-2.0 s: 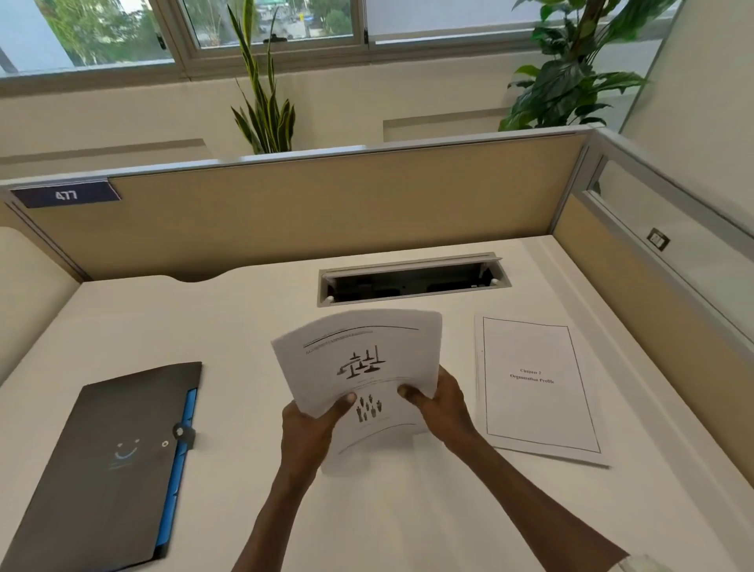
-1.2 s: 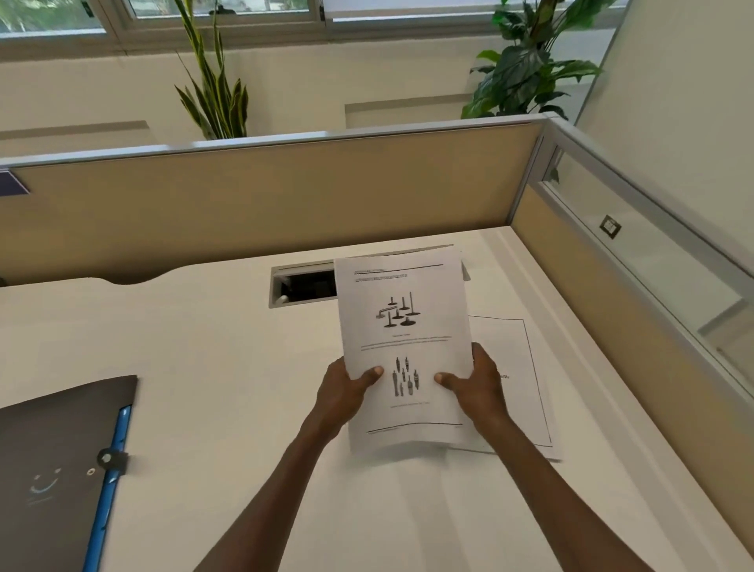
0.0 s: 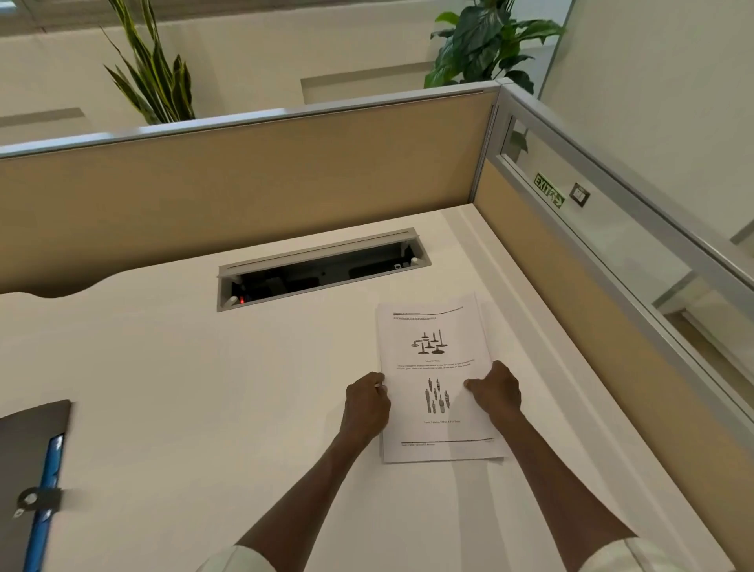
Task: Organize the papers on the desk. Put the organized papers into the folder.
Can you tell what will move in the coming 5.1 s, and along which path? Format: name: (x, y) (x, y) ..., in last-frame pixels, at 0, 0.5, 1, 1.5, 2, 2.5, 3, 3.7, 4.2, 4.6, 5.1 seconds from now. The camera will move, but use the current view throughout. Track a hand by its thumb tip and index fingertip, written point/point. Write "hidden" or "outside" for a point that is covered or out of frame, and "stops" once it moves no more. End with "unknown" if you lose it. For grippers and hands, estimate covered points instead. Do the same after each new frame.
paper stack with illustrated top page: (435, 377) (360, 370) (311, 392) (304, 402) (289, 404) (247, 428) (304, 418) (318, 416) (294, 424) stops
black folder with blue dividers: (26, 489) (26, 489) (26, 489) (26, 489) (26, 489) (26, 489) (26, 489) (26, 489) (3, 527) (29, 516) (102, 453)
left hand: (377, 388)/(382, 381) (338, 366)/(336, 351) (293, 408)/(275, 384) (290, 427)/(278, 402) (271, 428)/(267, 408) (202, 453)/(208, 447) (73, 485)/(72, 483) (39, 500)/(13, 484) (17, 503)/(20, 532) outside/(2, 499) outside
right hand: (466, 383)/(487, 377) (402, 370)/(406, 348) (349, 389)/(357, 364) (342, 409)/(349, 383) (337, 401)/(338, 380) (292, 422)/(286, 411) (336, 417)/(343, 405) (340, 401)/(378, 380) (205, 451)/(216, 426) (36, 527)/(94, 461) outside

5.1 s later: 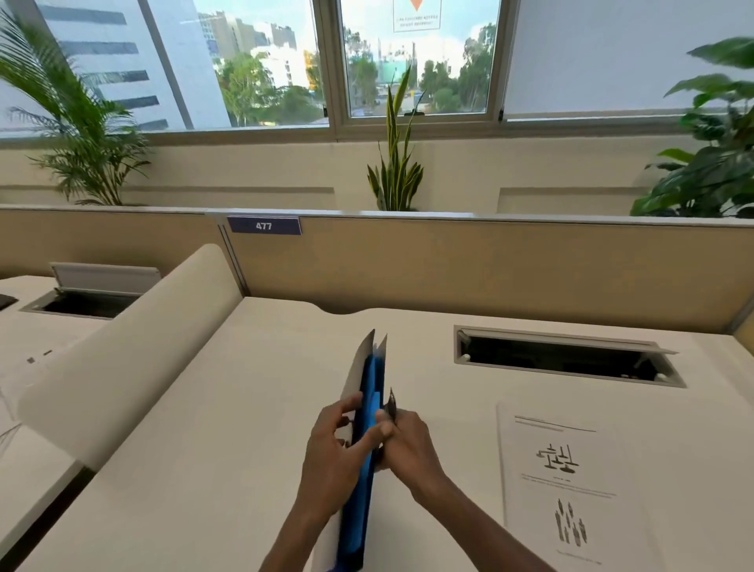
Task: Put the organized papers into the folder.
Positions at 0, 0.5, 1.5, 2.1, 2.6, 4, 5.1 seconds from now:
paper stack with illustrated top page: (570, 493) (570, 493) (570, 493) (576, 503) (568, 497) (472, 409) (420, 436)
black folder with blue dividers: (360, 448) (370, 454) (409, 477) (409, 479) (406, 478) (403, 483) (425, 466)
left hand: (385, 423)/(363, 392) (333, 415)/(330, 393) (404, 433)/(404, 419) (405, 431)/(405, 417) (402, 430)/(402, 417) (402, 414)/(400, 401) (401, 408)/(402, 398)
right hand: (380, 411)/(367, 434) (414, 422)/(403, 441) (590, 508)/(663, 516) (584, 515)/(652, 530) (612, 500)/(619, 508) (490, 399)/(500, 398) (466, 413)/(467, 399)

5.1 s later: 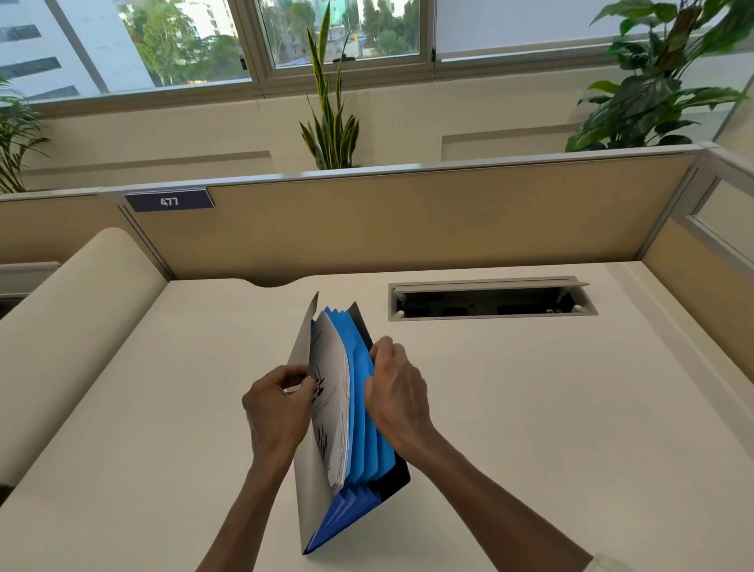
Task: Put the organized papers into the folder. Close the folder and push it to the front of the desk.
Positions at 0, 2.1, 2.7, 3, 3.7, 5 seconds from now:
black folder with blue dividers: (344, 427) (347, 455) (347, 454) (347, 453) (347, 454) (327, 373)
left hand: (309, 377)/(311, 367) (387, 459)/(371, 430) (381, 473)/(370, 435) (349, 490)/(339, 448) (329, 517)/(287, 481) (290, 414)/(274, 399)
right hand: (375, 372)/(374, 359) (389, 448)/(389, 438) (401, 466)/(394, 434) (397, 488)/(419, 462) (387, 518)/(415, 496) (379, 422)/(388, 416)

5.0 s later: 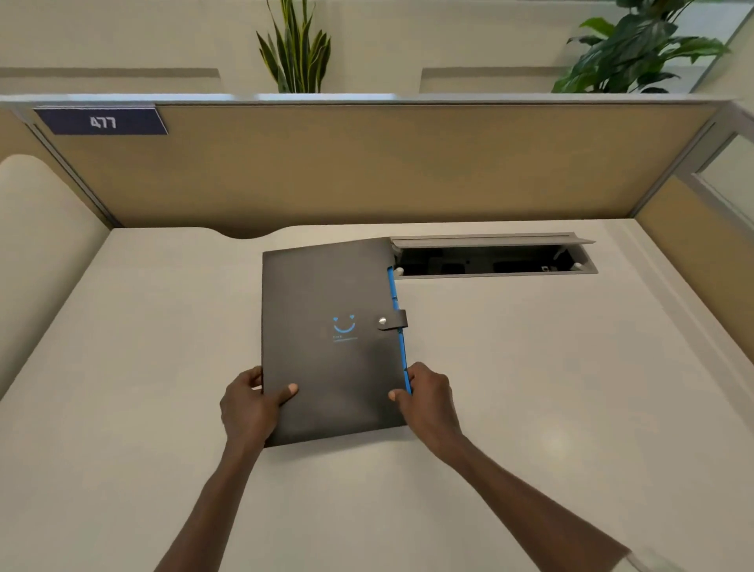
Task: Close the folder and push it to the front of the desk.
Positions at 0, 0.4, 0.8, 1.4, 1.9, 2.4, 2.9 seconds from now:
black folder with blue dividers: (333, 340) (325, 288) (326, 279) (328, 273) stops
left hand: (294, 387)/(272, 370) (289, 323)/(271, 311) (292, 310)/(280, 303) (293, 301)/(281, 296) (292, 296)/(275, 288) (291, 293)/(273, 284) (291, 292)/(271, 282)
right hand: (396, 391)/(405, 385) (379, 333)/(392, 331) (370, 319)/(384, 316) (368, 308)/(387, 291) stops

